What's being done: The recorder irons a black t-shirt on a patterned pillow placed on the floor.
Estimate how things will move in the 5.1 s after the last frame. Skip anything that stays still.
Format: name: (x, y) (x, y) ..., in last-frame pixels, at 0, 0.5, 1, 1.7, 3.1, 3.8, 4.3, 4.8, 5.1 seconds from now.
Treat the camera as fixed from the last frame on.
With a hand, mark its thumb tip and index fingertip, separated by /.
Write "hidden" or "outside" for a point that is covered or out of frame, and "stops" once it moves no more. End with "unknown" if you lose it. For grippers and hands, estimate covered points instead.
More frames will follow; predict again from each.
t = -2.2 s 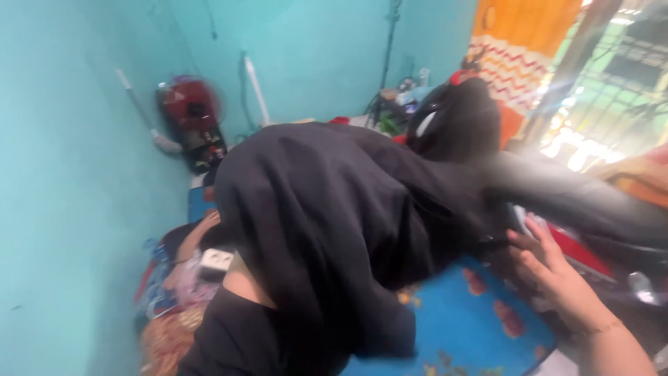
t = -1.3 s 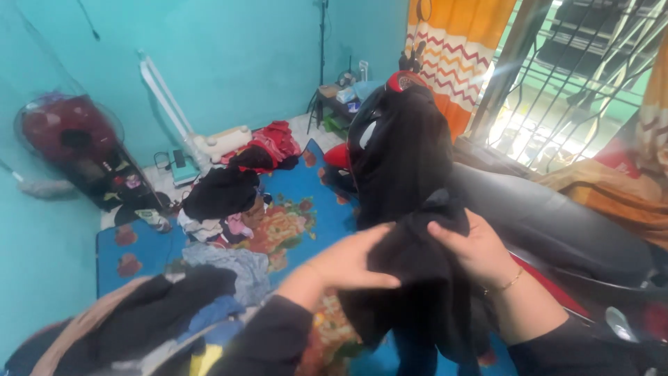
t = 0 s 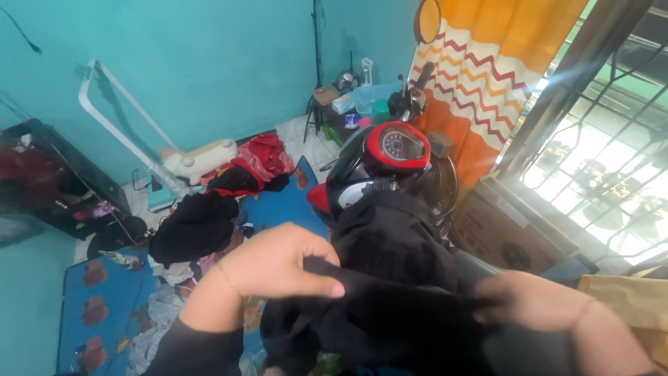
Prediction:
plain black garment: (376, 324) (485, 306) (602, 338) (547, 336) outside hidden hidden hidden hidden
black t-shirt with red print: (82, 354) (82, 354) (82, 354) (82, 354) (82, 354) (82, 354) (61, 362) (47, 365) outside
left hand: (342, 296)/(336, 280) (359, 273)/(354, 248) (544, 175)/(548, 157) (518, 277)/(503, 255) outside outside outside outside outside
right hand: (479, 322)/(474, 309) (657, 332)/(651, 308) outside (531, 369)/(550, 347) outside outside outside outside outside

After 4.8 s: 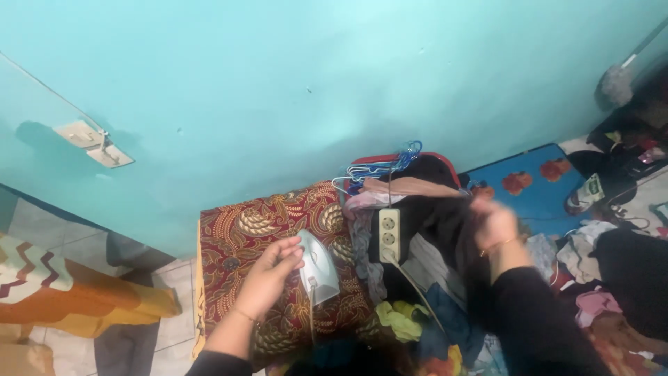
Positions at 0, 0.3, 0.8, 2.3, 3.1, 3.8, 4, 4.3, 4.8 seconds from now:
black t-shirt with red print: (459, 235) (441, 197) (366, 196) (123, 303) (130, 274) (70, 237) (120, 186) (130, 221) (188, 205)
left hand: (298, 253)/(299, 240) (337, 245)/(330, 219) (304, 217)/(297, 209) (9, 299)/(55, 253) (32, 272)/(54, 262) outside/(32, 182) outside/(40, 190) outside/(8, 195) (88, 208)/(113, 217)
right hand: (475, 208)/(474, 206) (525, 137)/(499, 145) (535, 52)/(514, 48) (125, 253)/(129, 251) (136, 236)/(154, 239) (154, 192)/(140, 190) (103, 207)/(93, 206) (116, 204)/(111, 200) (169, 253)/(169, 246)

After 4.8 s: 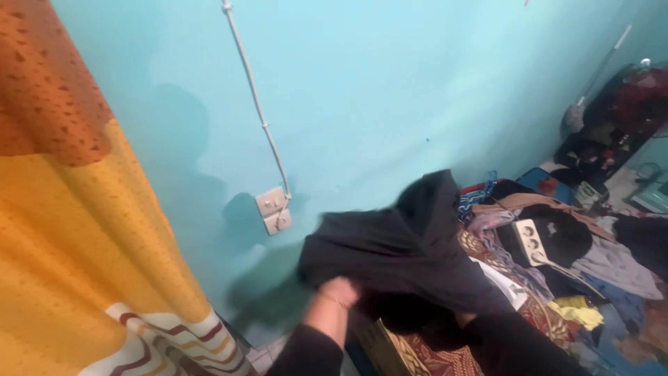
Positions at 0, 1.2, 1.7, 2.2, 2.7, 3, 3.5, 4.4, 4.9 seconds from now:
black t-shirt with red print: (391, 256) (436, 246) (384, 244) (438, 230) (445, 262) (456, 255) (466, 256) (440, 198) (381, 234)
left hand: (380, 265)/(395, 269) (316, 149)/(340, 136) (325, 135)/(301, 126) (321, 122)/(298, 103) (325, 148)/(315, 141) (323, 121)/(324, 132) (490, 228)/(482, 187) (428, 180)/(449, 187) (339, 140)/(348, 130)
right hand: (411, 301)/(401, 296) (486, 325)/(473, 314) (598, 260)/(598, 256) outside outside outside (554, 177)/(546, 180) (385, 266)/(398, 231) (477, 321)/(472, 298)

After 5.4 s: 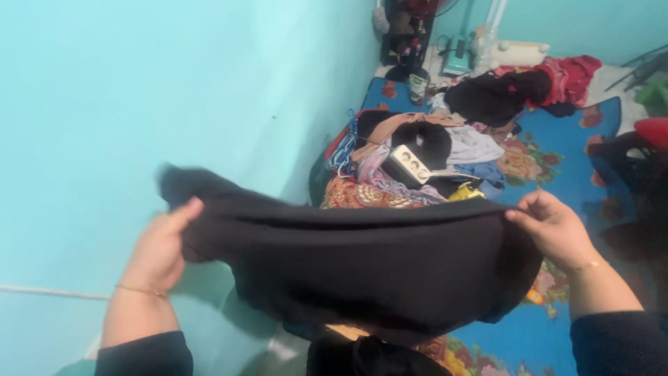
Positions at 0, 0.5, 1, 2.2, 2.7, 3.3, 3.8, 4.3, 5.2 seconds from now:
black t-shirt with red print: (365, 261) (411, 240) (400, 200) (350, 234) (296, 206) (342, 214) (377, 224) (278, 256) (244, 264)
small yellow spray bottle: hidden hidden (463, 197) (440, 214) (401, 251) (454, 199) (453, 192) stops
left hand: (192, 201)/(203, 194) (359, 174)/(384, 181) (350, 157)/(369, 160) (272, 137)/(310, 132) (226, 98)/(259, 89) (304, 136)/(335, 122) (373, 180)/(377, 169) (154, 196)/(149, 185) (61, 193)/(53, 177)
right hand: (505, 218)/(514, 216) (502, 190)/(499, 189) (467, 187)/(473, 187) (431, 181)/(435, 146) (397, 259)/(390, 236) (452, 203)/(461, 187) (416, 232)/(381, 171) (379, 257)/(377, 244) (404, 217)/(401, 205)

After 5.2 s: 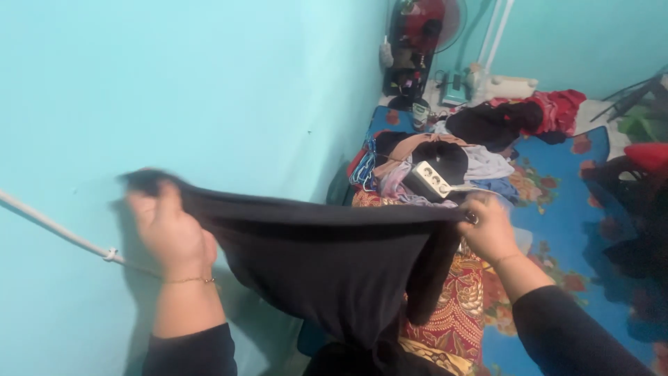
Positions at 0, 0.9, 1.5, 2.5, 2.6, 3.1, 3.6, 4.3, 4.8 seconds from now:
black t-shirt with red print: (324, 261) (357, 292) (344, 274) (343, 257) (356, 246) (387, 320) (390, 291) (395, 298) (392, 293)
left hand: (172, 185)/(164, 170) (319, 226)/(332, 224) (307, 234)/(307, 213) (267, 251)/(253, 252) (270, 240)/(259, 217) (353, 280)/(338, 272) (357, 264)/(342, 262) (410, 255)/(404, 254) (414, 258)/(411, 252)
right hand: (458, 222)/(455, 211) (421, 266)/(419, 250) (457, 220)/(454, 222) (446, 212)/(434, 206) (477, 207)/(461, 195) (455, 280)/(468, 275) (430, 292)/(448, 289) (439, 301)/(450, 299) (446, 279)/(456, 271)

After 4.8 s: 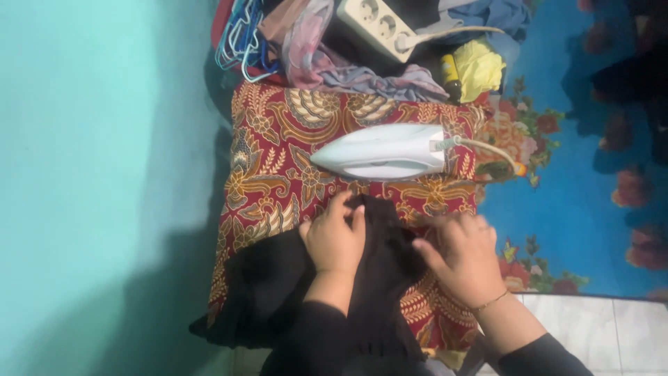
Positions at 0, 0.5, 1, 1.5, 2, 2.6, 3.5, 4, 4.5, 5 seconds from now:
black t-shirt with red print: (334, 282) (308, 270) (319, 264) (322, 270) (327, 278) (312, 282) (310, 290) stops
white electric iron: (381, 153) (389, 111) (468, 126) (384, 138) (397, 148) (397, 148) (388, 218) (350, 254) (320, 254) (362, 237)
left hand: (359, 207)/(351, 196) (387, 215)/(359, 210) (390, 192)/(377, 187) (299, 225)/(282, 213) (289, 223)/(277, 225) (270, 242)/(255, 242) (265, 243)/(255, 246) (267, 242)/(257, 246) (263, 242)/(257, 247) (262, 241)/(256, 247)
right hand: (417, 243)/(432, 224) (394, 122)/(417, 97) (477, 123)/(492, 116) (376, 152)/(396, 129) (397, 249)/(406, 235) (353, 225)/(348, 203) (381, 208)/(398, 177) (350, 244)/(372, 229) (319, 250)/(340, 234) (363, 234)/(379, 211)

